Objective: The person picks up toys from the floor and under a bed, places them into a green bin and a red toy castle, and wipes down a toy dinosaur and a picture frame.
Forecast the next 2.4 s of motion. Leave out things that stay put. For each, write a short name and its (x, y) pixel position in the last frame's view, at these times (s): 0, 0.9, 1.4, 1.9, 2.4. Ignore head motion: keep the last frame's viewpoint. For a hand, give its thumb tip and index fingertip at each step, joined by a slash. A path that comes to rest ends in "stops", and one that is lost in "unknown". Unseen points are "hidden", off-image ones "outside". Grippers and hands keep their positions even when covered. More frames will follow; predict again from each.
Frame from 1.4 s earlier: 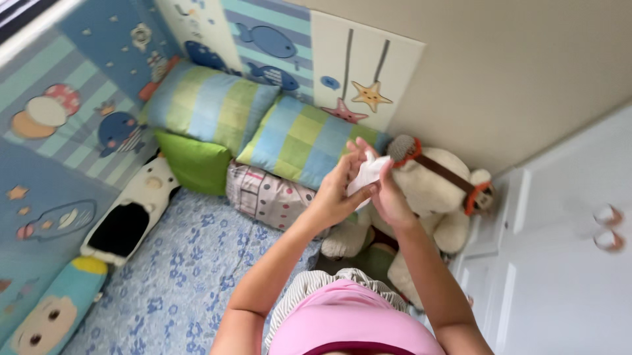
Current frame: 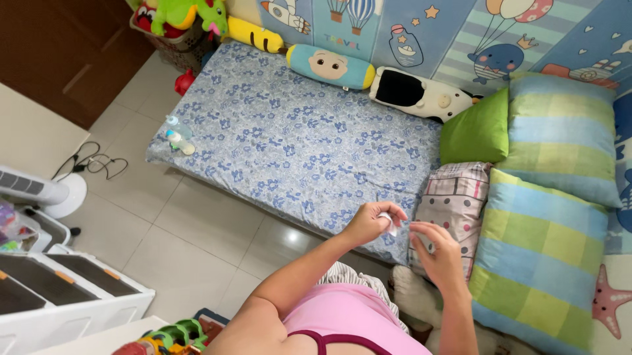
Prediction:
left hand: (387, 220)/(403, 218) (368, 194)/(392, 191) (434, 187)/(466, 177) (455, 185)/(491, 175) (461, 172)/(497, 164)
right hand: (411, 237)/(413, 227) (409, 247)/(440, 232) (490, 247)/(532, 227) (515, 239)/(551, 220) (524, 223)/(556, 207)

